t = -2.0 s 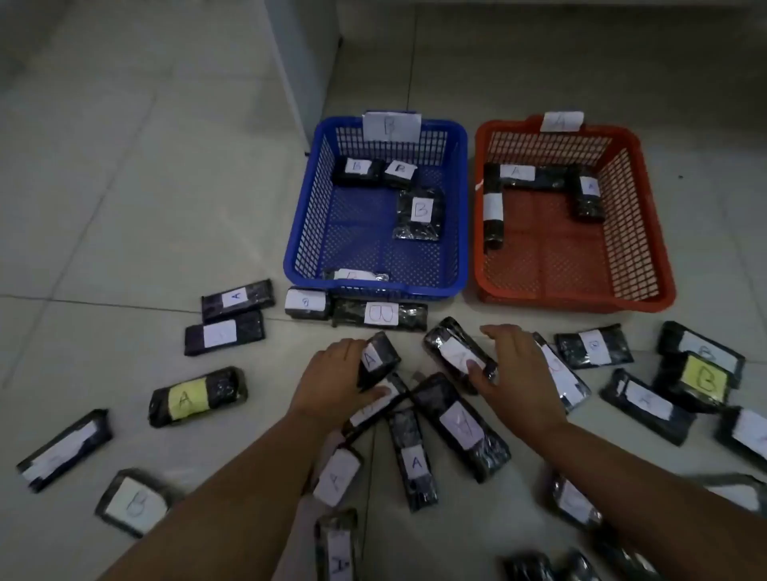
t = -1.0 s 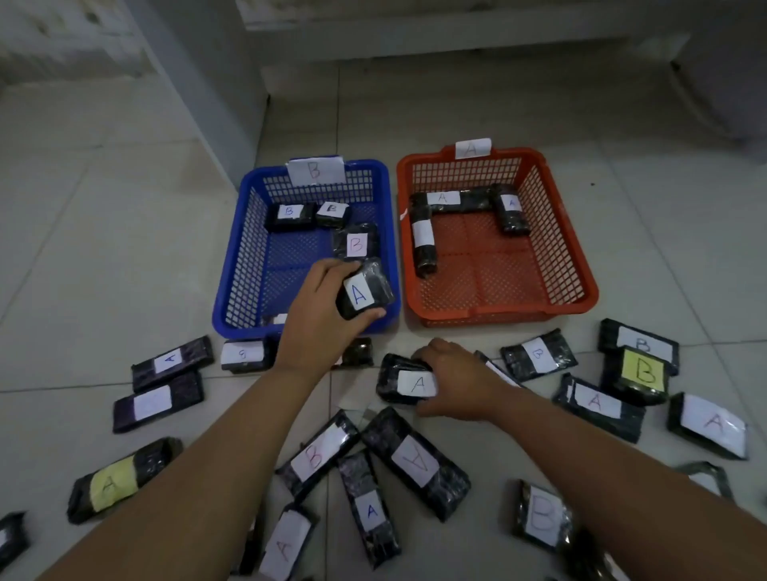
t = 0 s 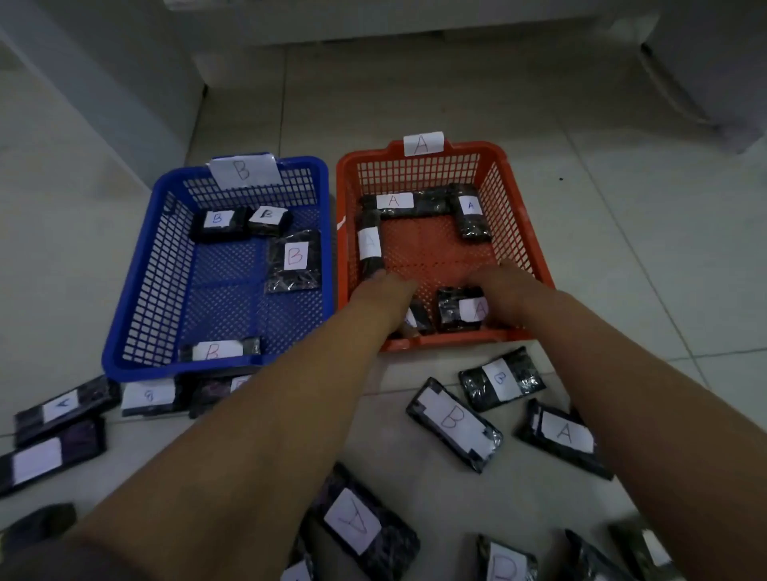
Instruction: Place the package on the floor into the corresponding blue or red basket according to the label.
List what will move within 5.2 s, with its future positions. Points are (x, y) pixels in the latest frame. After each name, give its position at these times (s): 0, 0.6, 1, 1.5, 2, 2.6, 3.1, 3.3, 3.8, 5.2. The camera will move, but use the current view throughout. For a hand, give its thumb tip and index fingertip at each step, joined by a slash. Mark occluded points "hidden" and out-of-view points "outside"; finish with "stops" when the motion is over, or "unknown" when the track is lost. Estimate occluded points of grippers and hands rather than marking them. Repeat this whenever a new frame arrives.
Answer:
black package, long white label with red B: (454, 424) (467, 432) (406, 410) (328, 326) (198, 285) (224, 294) (242, 316) (243, 318) (212, 323) (212, 323)
short black package, small B label: (501, 379) (501, 379) (496, 376) (456, 389) (337, 347) (281, 273) (297, 318) (294, 327) (277, 327) (277, 327)
small black block, blue B label: (152, 397) (152, 397) (152, 397) (152, 397) (152, 397) (152, 397) (152, 397) (152, 397) (152, 397) (6, 467)
long black package, large red B label: (225, 391) (225, 391) (225, 391) (225, 391) (225, 391) (225, 391) (225, 391) (225, 391) (225, 391) (229, 415)
left hand: (411, 331)/(407, 293) (452, 459)/(473, 399) (401, 451)/(419, 382) (331, 368)/(312, 292) (200, 322)/(195, 258) (219, 322)/(208, 279) (237, 334)/(238, 298) (237, 338)/(238, 298) (105, 331)/(111, 319) outside/(72, 413)
right hand: (484, 312)/(463, 284) (560, 401)/(560, 385) (508, 414)/(517, 363) (463, 417)/(447, 365) (356, 345)/(317, 321) (275, 278)/(271, 241) (300, 325)/(288, 287) (290, 330)/(287, 285) (229, 357)/(216, 345) (248, 436)/(257, 400)

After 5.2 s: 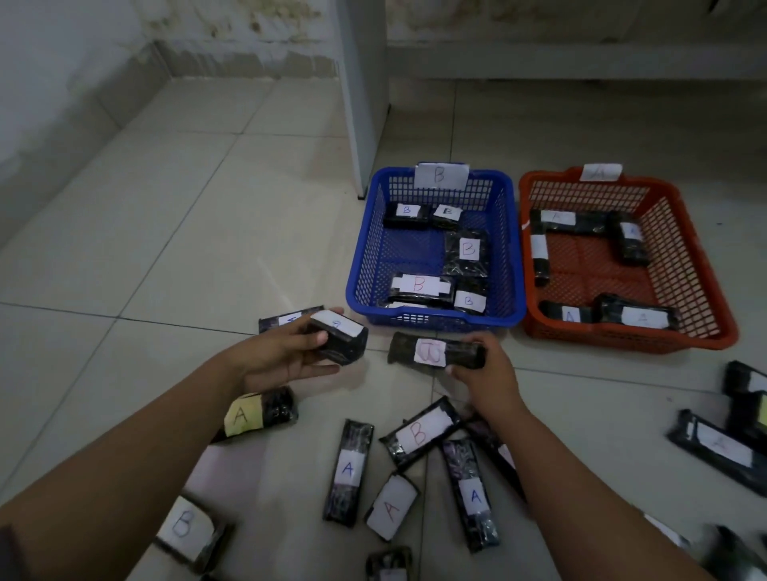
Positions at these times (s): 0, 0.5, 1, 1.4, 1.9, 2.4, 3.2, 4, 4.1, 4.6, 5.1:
small black block, blue B label: (338, 334) (375, 238) (410, 257) (406, 273) (395, 299) stops
long black package, large red B label: (434, 352) (492, 289) (472, 263) (460, 269) (448, 294) stops
black package, yellow A label: (254, 412) (254, 412) (254, 412) (254, 412) (254, 412) (254, 412) (254, 412) (199, 398) (179, 392) (232, 304) (386, 219)
flat dark package, faint B label: (275, 348) (275, 348) (275, 348) (275, 348) (275, 348) (275, 348) (275, 348) (265, 355) (269, 357) (326, 299) (474, 236)
left hand: (331, 346)/(348, 318) (364, 237)/(381, 235) (410, 256)/(414, 242) (404, 271)/(411, 261) (392, 292)/(403, 283) (389, 298)/(397, 290) (250, 336)/(259, 323) (204, 431)/(199, 390) (182, 424)/(176, 384) (240, 334)/(218, 302) (386, 249)/(370, 210)
right hand: (447, 371)/(460, 345) (523, 275)/(539, 257) (486, 230)/(495, 217) (460, 236)/(457, 223) (438, 272)/(423, 266) (440, 276)/(432, 274) (348, 347)/(335, 331) (286, 368)/(276, 343) (299, 378)/(287, 351) (327, 327)/(336, 303) (464, 251)/(487, 226)

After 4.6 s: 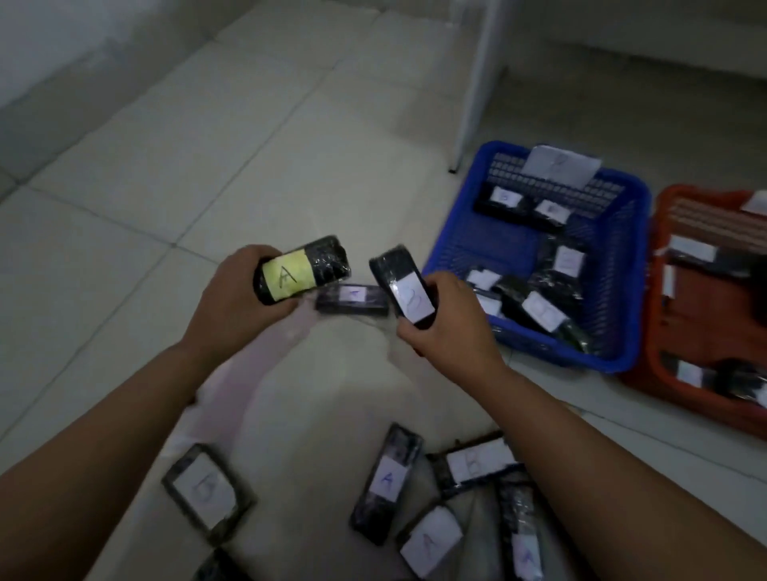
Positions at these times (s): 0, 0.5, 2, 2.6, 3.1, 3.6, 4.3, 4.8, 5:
black package, yellow A label: (300, 271) (495, 211) outside (693, 320) (725, 336) stops
flat dark package, faint B label: (406, 289) (599, 249) (563, 276) stops
flat dark package, blue A label: (352, 298) (352, 298) (352, 298) (352, 298) (352, 298) (352, 298) (354, 312) (312, 363) (374, 349)
long dark package, blue A label: (387, 480) (387, 480) (387, 480) (387, 480) (387, 480) (387, 480) (387, 480) (389, 480) (460, 435)
left hand: (299, 304)/(282, 263) (489, 243)/(481, 192) (677, 338)/(669, 270) (665, 335)/(676, 272) (659, 319)/(668, 279) (328, 296)/(335, 281) (338, 330)/(352, 294) (290, 393)/(302, 344) (353, 378)/(372, 340)
right hand: (399, 322)/(416, 295) (577, 266)/(615, 242) outside (728, 346)/(726, 319) (727, 344)/(730, 314) (480, 319)/(468, 303) (417, 456)/(385, 418) (412, 477)/(389, 452) (484, 469)/(461, 416)

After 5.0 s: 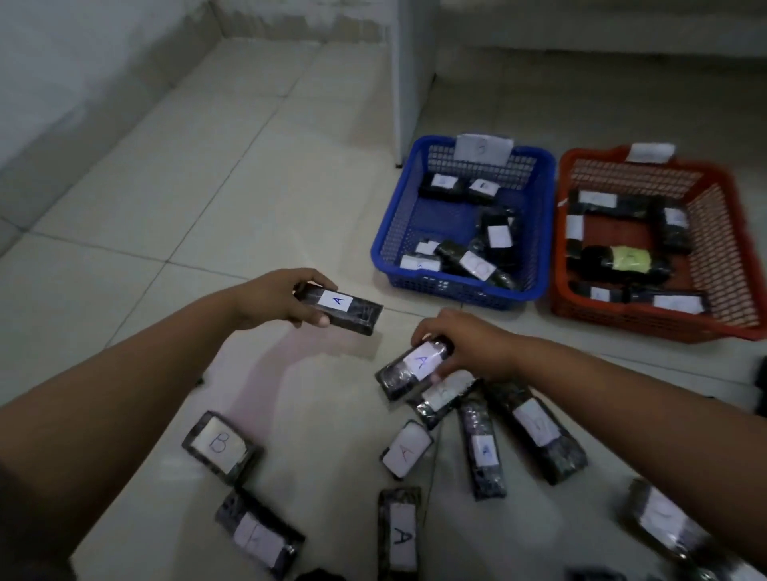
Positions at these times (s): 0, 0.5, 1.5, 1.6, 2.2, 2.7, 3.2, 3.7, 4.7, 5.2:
flat dark package, blue A label: (338, 305) (561, 236) (589, 276) (587, 274) (573, 271) stops
long dark package, blue A label: (417, 364) (709, 256) (639, 281) stops
slim shiny black package, blue A label: (483, 448) (483, 448) (483, 448) (483, 448) (483, 448) (483, 448) (480, 455) (568, 325) (608, 238) (610, 234)
large black package, red A label: (538, 426) (538, 426) (538, 426) (538, 426) (538, 426) (526, 423) (611, 396) (700, 258) (696, 237) (679, 250)
left hand: (323, 326)/(335, 298) (543, 251)/(546, 205) (584, 271)/(587, 235) (590, 272)/(588, 234) (496, 297)/(512, 293) (472, 427)/(486, 426) (464, 447)/(500, 425) (555, 322)/(593, 298) (637, 234)/(637, 221) (628, 239)/(621, 207)
right hand: (433, 381)/(412, 346) (717, 261)/(738, 218) (640, 260)/(645, 247) (644, 259)/(648, 255) (581, 307)/(570, 298) (515, 448)/(537, 392) (625, 425)/(608, 371) (713, 295)/(705, 235) (671, 256)/(671, 237) (658, 267)/(682, 228)

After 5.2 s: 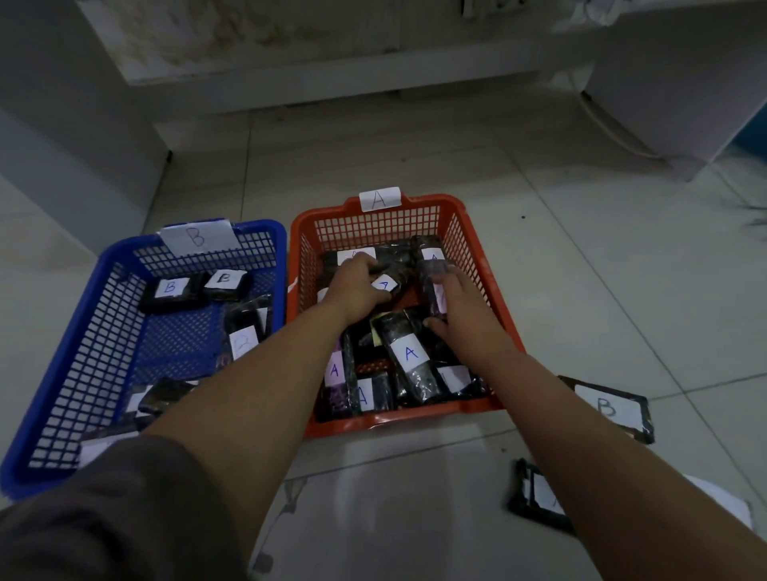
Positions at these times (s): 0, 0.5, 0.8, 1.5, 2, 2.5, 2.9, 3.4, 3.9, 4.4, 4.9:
large black package, red A label: (439, 294) (448, 299) (453, 302) stops
black package, white label with red B: (261, 565) (261, 565) (261, 565) (261, 565) outside outside (105, 416) (187, 350) (164, 360) stops
small package, large white label with red A: outside outside outside outside outside outside (286, 419) (358, 332) (329, 336) (322, 341) (322, 341)
left hand: (392, 295)/(376, 259) (357, 289)/(373, 266) (248, 378)/(277, 355) outside outside outside (104, 458)/(97, 394) (183, 370)/(181, 338) (124, 383)/(128, 346) outside outside
right hand: (426, 320)/(431, 270) (405, 307)/(405, 271) (352, 360)/(342, 329) outside outside outside (267, 451)/(280, 393) (350, 355)/(357, 308) (334, 364)/(325, 317) (76, 507)/(71, 457) outside

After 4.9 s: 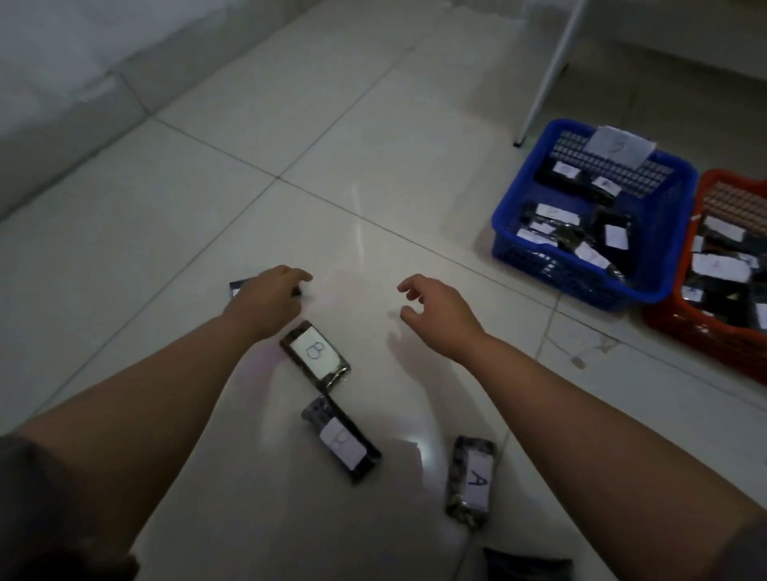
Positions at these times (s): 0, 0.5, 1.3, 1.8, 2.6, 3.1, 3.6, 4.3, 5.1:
flat black package, long white B label: (246, 287) (279, 287) (346, 229) (563, 187) (578, 196) (564, 198) stops
black package, cream label with blue B: (315, 353) (315, 353) (398, 309) (686, 226) (594, 218) (572, 222) (579, 222) stops
dark package, white label with thin red B: (342, 440) (342, 440) (342, 440) (342, 440) (342, 440) (342, 440) (342, 440) (419, 360) (573, 253)
dark package, white label with black A: (472, 480) (472, 480) (472, 480) (472, 480) (472, 480) (472, 480) (472, 480) (472, 480) (635, 369)
left hand: (296, 302)/(306, 277) (271, 305)/(259, 265) (335, 254)/(330, 210) (551, 211)/(554, 170) (559, 192)/(578, 176) (542, 181)/(564, 172) (390, 344)/(389, 328) (407, 371)/(415, 345) (559, 271)/(572, 227)
right hand: (402, 306)/(399, 287) (345, 330)/(348, 308) (412, 329)/(406, 288) (687, 256)/(716, 210) (603, 236)/(614, 196) (582, 234)/(597, 206) (478, 318)/(470, 292) (521, 472)/(472, 421) (635, 392)/(638, 348)

